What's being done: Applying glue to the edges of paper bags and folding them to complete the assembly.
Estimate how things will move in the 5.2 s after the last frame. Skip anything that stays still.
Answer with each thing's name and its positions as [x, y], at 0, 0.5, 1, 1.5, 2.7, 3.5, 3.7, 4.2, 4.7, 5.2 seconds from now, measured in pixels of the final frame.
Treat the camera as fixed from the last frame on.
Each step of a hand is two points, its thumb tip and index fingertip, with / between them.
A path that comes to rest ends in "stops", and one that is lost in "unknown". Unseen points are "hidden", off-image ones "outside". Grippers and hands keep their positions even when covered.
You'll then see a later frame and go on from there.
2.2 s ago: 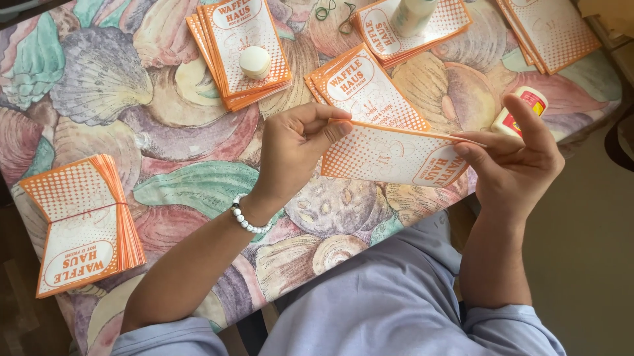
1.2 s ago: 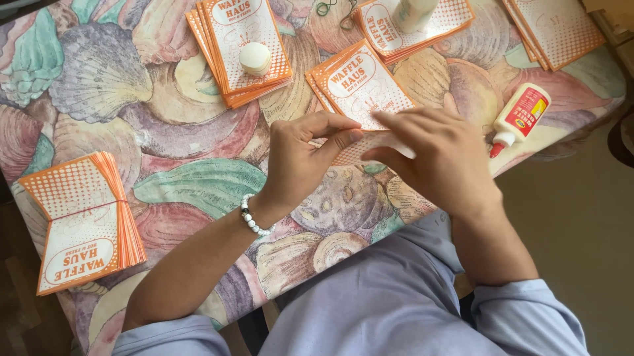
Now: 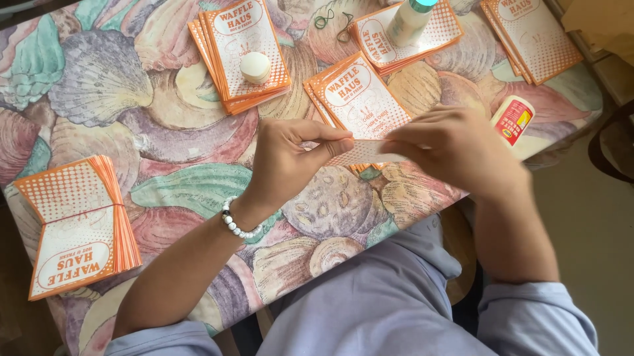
orange and white Waffle Haus paper bag: [374, 152] [439, 90] [525, 45] [539, 79] stops
orange and white Waffle Haus paper bag: [363, 103] [363, 103] [363, 103] [363, 103] [388, 143] [392, 148] [392, 143] stops
white glue bottle with red nozzle: [510, 123] [510, 123] [510, 123] [510, 123] [510, 123] [504, 124] [581, 126] [436, 205] [461, 186] [454, 192]
left hand: [353, 143]/[350, 136] [349, 109]/[350, 103] [360, 161]/[362, 153] [362, 177]/[363, 151] [364, 177]/[362, 157] [360, 179]/[383, 162] [371, 198]/[385, 159] [375, 205]/[388, 159] stops
right hand: [381, 148]/[385, 149] [421, 136]/[426, 110] [551, 39]/[557, 30] [495, 46]/[509, 35] [435, 219]/[396, 141] [489, 128]/[496, 120] [554, 124]/[578, 117] [412, 199]/[422, 191] [442, 174]/[453, 177] [434, 181]/[445, 184]

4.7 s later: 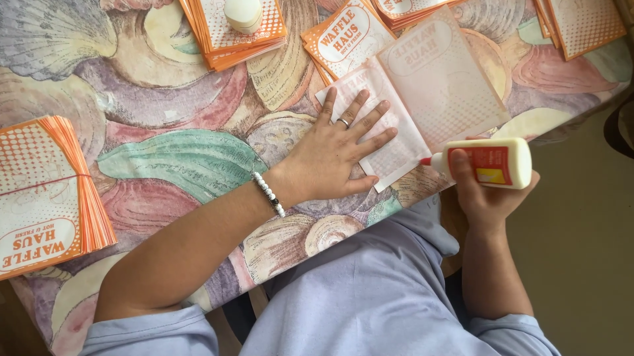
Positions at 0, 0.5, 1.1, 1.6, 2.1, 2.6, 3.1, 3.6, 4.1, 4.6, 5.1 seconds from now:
orange and white Waffle Haus paper bag: [408, 107] [408, 105] [407, 105] [407, 105] [407, 103] [407, 103] [391, 112] [385, 115] [381, 113] stops
white glue bottle with red nozzle: [482, 163] [474, 171] [455, 178] [464, 178] [502, 159] [545, 147] [545, 165] [438, 198] [422, 207] [438, 200] [470, 181]
left hand: [381, 182]/[399, 130] [381, 182]/[400, 130] [381, 183]/[398, 130] [380, 183]/[397, 130] [380, 183]/[399, 130] [388, 165]/[394, 130] [405, 150]/[427, 137] [388, 186]/[410, 160] [377, 188]/[405, 160] stops
right hand: [457, 148]/[468, 152] [447, 156]/[459, 159] [430, 166]/[442, 169] [440, 165]/[448, 167] [484, 146]/[514, 138] [532, 136]/[528, 131] [522, 154]/[530, 144] [411, 193]/[423, 184] [394, 203]/[407, 194] [416, 189]/[425, 186] [451, 169]/[460, 168]

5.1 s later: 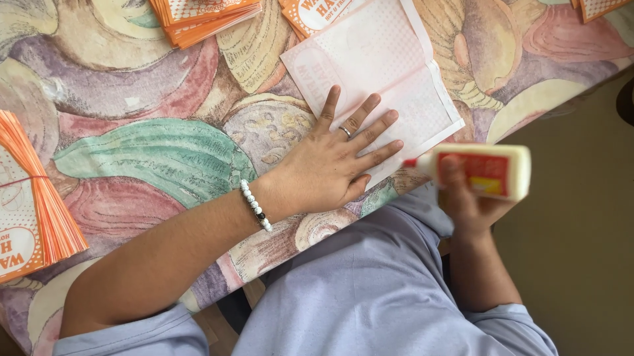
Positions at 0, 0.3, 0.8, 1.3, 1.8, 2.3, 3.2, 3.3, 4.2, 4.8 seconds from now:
orange and white Waffle Haus paper bag: [374, 91] [375, 91] [374, 93] [374, 93] [368, 93] [378, 98] [382, 187] [396, 183] [401, 99] [382, 132]
white glue bottle with red nozzle: [475, 170] [486, 163] [511, 147] [544, 132] [525, 71] [530, 63] stops
left hand: [372, 180]/[404, 144] [373, 181]/[406, 143] [370, 181]/[404, 145] [371, 180]/[402, 144] [370, 168]/[392, 149] [369, 166]/[378, 165] [368, 135]/[379, 129] [365, 131]/[380, 133] [346, 101]/[345, 89] [352, 97]/[352, 79]
right hand: [453, 153]/[462, 152] [461, 146]/[472, 142] [491, 133]/[512, 129] [525, 114]/[533, 111] [507, 63]/[542, 58] [412, 80]/[445, 48] [410, 151]/[399, 156] [414, 138]/[404, 121] [436, 60]/outside [428, 95]/outside

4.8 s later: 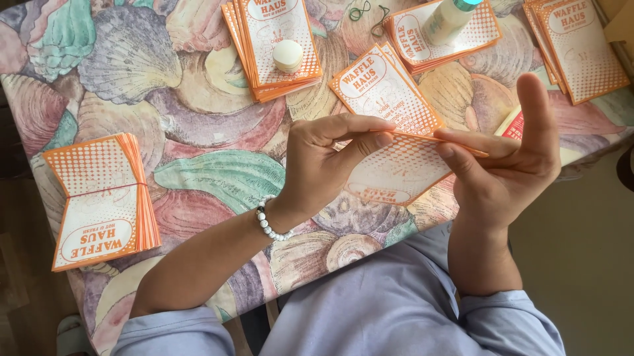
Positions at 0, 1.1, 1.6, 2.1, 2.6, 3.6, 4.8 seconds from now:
orange and white Waffle Haus paper bag: [408, 166] [399, 146] [406, 155] [410, 152] [414, 149] [424, 161] [537, 52]
left hand: [389, 139]/[390, 128] [350, 100]/[351, 67] [369, 114]/[367, 111] [364, 116]/[364, 109] [369, 120]/[369, 114] [382, 136]/[381, 124] [382, 143]/[382, 132]
right hand: [442, 144]/[531, 87] [412, 175]/[445, 103] [450, 157]/[490, 116] [464, 146]/[512, 111] [467, 143]/[497, 120] [502, 166]/[506, 162] [560, 55]/[564, 37]

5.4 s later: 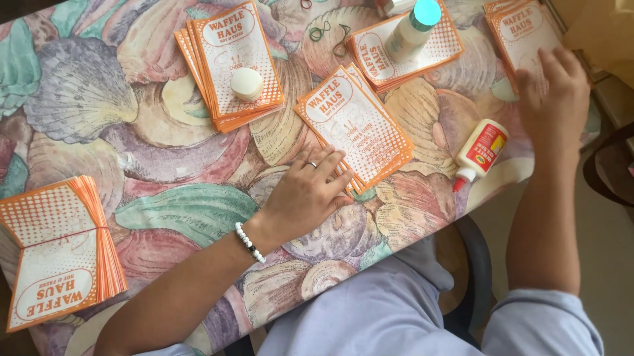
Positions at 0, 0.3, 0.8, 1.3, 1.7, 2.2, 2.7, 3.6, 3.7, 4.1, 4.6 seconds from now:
orange and white Waffle Haus paper bag: [353, 127] [354, 130] [371, 126] [327, 166] [342, 167] [376, 162] [381, 165] [371, 164] [369, 163] stops
white glue bottle with red nozzle: [481, 151] [481, 151] [481, 151] [481, 151] [481, 151] [481, 151] [485, 161] [401, 229] [416, 221] [400, 233] [407, 232]
left hand: [351, 200]/[350, 174] [354, 204]/[353, 176] [355, 200]/[353, 173] [340, 182]/[356, 152] [335, 171]/[347, 150] [343, 192]/[364, 171] [348, 203]/[393, 167] [368, 220]/[397, 171] stops
right hand: [524, 68]/[544, 48] [390, 155]/[403, 122] [421, 143]/[433, 152] [367, 206]/[361, 185] [364, 201]/[356, 193] [466, 166]/[464, 169] [468, 154]/[475, 150] [384, 221]/[398, 209] [401, 207]/[414, 205] [384, 223]/[396, 216] [392, 219]/[410, 227]

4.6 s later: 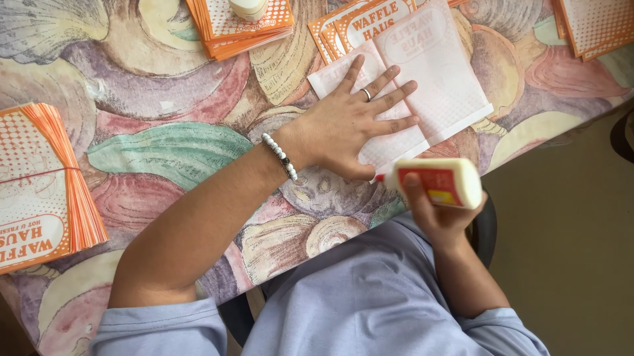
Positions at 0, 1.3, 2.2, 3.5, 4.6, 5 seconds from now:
orange and white Waffle Haus paper bag: [400, 91] [400, 90] [401, 90] [404, 111] [407, 92] [404, 91]
white glue bottle with red nozzle: [434, 183] [445, 171] [507, 143] [610, 155] [492, 171] [445, 179]
left hand: [381, 176]/[421, 118] [374, 172]/[419, 118] [369, 172]/[422, 117] [408, 104]/[425, 51] [404, 159]/[420, 139] [380, 169]/[405, 144]
right hand: [410, 173]/[429, 183] [431, 162]/[438, 153] [498, 133]/[497, 139] [587, 147]/[569, 133] [451, 168]/[461, 157] [410, 175]/[425, 166]

